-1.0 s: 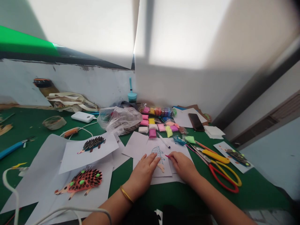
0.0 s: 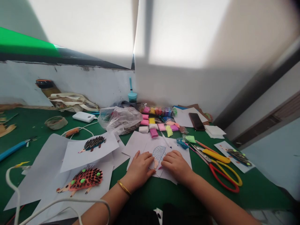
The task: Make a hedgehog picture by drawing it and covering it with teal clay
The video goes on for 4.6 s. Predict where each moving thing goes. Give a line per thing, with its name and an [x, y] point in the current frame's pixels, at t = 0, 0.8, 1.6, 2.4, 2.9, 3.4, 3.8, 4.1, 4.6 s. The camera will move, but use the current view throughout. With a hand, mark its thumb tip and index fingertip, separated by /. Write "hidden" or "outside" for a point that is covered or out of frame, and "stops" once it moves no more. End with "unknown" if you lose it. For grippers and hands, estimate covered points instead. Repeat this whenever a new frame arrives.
pink clay sculpting tool: [161, 167] [159, 165] [165, 164] [160, 166] [159, 164] [164, 157] [164, 156] [164, 156] [171, 153]
left hand: [154, 170]/[156, 159] [154, 171]/[155, 160] [155, 172]/[156, 153] [155, 173]/[155, 156] [156, 173]/[155, 159] [156, 173]/[155, 163] [155, 173]/[156, 162] [156, 172]/[156, 159] [148, 163]/[157, 153]
right hand: [163, 165]/[163, 167] [162, 163]/[160, 165] [168, 162]/[166, 164] [162, 165]/[161, 167] [159, 164]/[159, 165] [166, 156]/[165, 157] [166, 156]/[165, 157] [166, 156]/[165, 157] [174, 153]/[172, 154]

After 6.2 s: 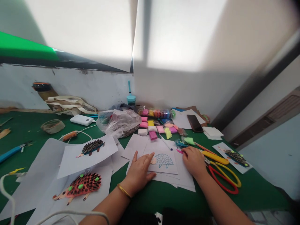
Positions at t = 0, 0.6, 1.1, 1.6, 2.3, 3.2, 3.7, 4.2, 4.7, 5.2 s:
pink clay sculpting tool: [181, 152] [183, 152] [183, 152] [183, 152] [183, 152] [183, 152] [183, 152] [181, 151] [180, 151] [177, 146]
teal clay packet: [181, 144] [181, 144] [178, 140] stops
left hand: [153, 173]/[155, 154] [151, 175]/[154, 155] [151, 175]/[153, 155] [155, 179]/[154, 155] [156, 167]/[157, 158] [150, 162]/[152, 164] [149, 164]/[152, 164] [148, 165]/[151, 165] [148, 165]/[151, 163] [154, 183]/[156, 175]
right hand: [185, 152]/[182, 151] [187, 151]/[184, 149] [190, 144]/[184, 140] [179, 148]/[177, 147] [165, 157]/[164, 162] [174, 151]/[171, 153] [161, 164]/[158, 161] [174, 152]/[173, 151] [182, 152]/[182, 153] [179, 148]/[178, 149]

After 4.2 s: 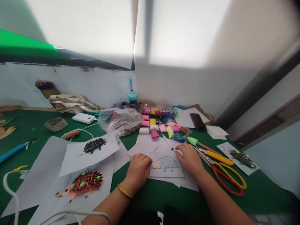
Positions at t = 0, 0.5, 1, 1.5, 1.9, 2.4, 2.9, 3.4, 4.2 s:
paper with blue hedgehog drawing: [166, 164] [166, 164] [168, 165] [170, 174] [168, 183] stops
pink clay sculpting tool: [183, 151] [182, 150] [179, 145] [170, 153] [172, 161] [163, 163] [162, 164] stops
left hand: [149, 164]/[152, 164] [149, 165]/[152, 162] [155, 183]/[157, 174] [157, 183]/[158, 173] [159, 176]/[159, 163] [158, 176]/[158, 166] stops
right hand: [176, 151]/[175, 150] [185, 151]/[184, 152] [182, 147]/[180, 149] [171, 154]/[169, 156] [174, 163]/[171, 163] [167, 166]/[161, 160] [165, 164]/[161, 164] [165, 165]/[161, 164] [162, 164]/[163, 166]

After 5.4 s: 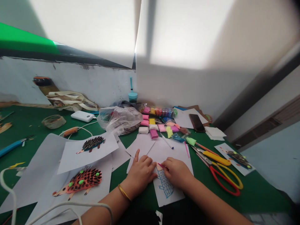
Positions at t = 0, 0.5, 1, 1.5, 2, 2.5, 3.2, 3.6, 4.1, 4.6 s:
paper with blue hedgehog drawing: [166, 182] [167, 182] [167, 182] [167, 182] [168, 182] [171, 175] [171, 174] [171, 170] stops
pink clay sculpting tool: [161, 165] [160, 163] [164, 162] [160, 163] [165, 158] [173, 155] [171, 156] [171, 154] [174, 155] [174, 153]
left hand: [157, 175]/[157, 165] [156, 175]/[157, 166] [157, 175]/[157, 164] [157, 175]/[156, 166] [157, 174]/[156, 165] [155, 165]/[153, 167] [153, 158]/[154, 161] [145, 150]/[148, 148] [151, 152]/[148, 155] [150, 151]/[149, 154]
right hand: [165, 167]/[164, 168] [164, 166]/[164, 168] [168, 163]/[164, 163] [161, 164]/[162, 167] [170, 160]/[166, 159] [178, 155]/[173, 154] [175, 161]/[168, 157] [175, 155]/[168, 152] [178, 152]/[173, 151] [179, 149]/[175, 149]

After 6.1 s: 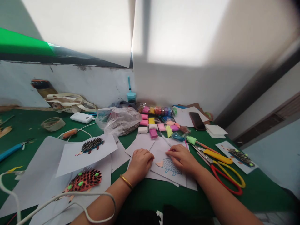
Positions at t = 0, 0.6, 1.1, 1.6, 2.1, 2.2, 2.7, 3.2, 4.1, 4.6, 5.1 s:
paper with blue hedgehog drawing: [171, 167] [170, 166] [170, 166] [170, 166] [170, 166] [169, 165] [169, 161] stops
pink clay sculpting tool: [169, 152] [171, 151] [171, 150] [172, 151] [176, 150] stops
left hand: [151, 160]/[153, 161] [153, 161]/[160, 155] [154, 162]/[159, 157] [154, 163]/[160, 158] [153, 168]/[159, 159] [154, 169]/[160, 158] [154, 172]/[158, 161] [154, 172]/[158, 165] [154, 173]/[159, 163] [154, 173]/[159, 164] [154, 173]/[158, 166]
right hand: [173, 157]/[166, 154] [175, 156]/[169, 152] [175, 155]/[169, 152] [176, 155]/[171, 153] [179, 185]/[176, 158] [181, 180]/[179, 157] [169, 176]/[162, 170] [162, 174]/[156, 169] [164, 175]/[157, 168] [164, 175]/[157, 168] [165, 174]/[158, 165]

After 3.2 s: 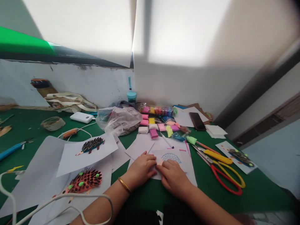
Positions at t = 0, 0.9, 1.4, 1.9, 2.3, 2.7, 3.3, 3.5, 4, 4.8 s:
left hand: [155, 172]/[159, 165] [155, 173]/[159, 163] [155, 173]/[159, 164] [155, 172]/[159, 166] [156, 172]/[161, 168] [157, 171]/[161, 168] [153, 173]/[158, 165] [151, 164]/[154, 159] [142, 155]/[145, 147] [143, 157]/[145, 153]
right hand: [163, 174]/[156, 169] [164, 175]/[157, 168] [164, 175]/[157, 168] [165, 173]/[158, 165] [179, 165]/[173, 159] [178, 168]/[171, 163] [181, 160]/[176, 156] [181, 160]/[177, 157] [188, 142]/[184, 138] [164, 126]/[161, 122]

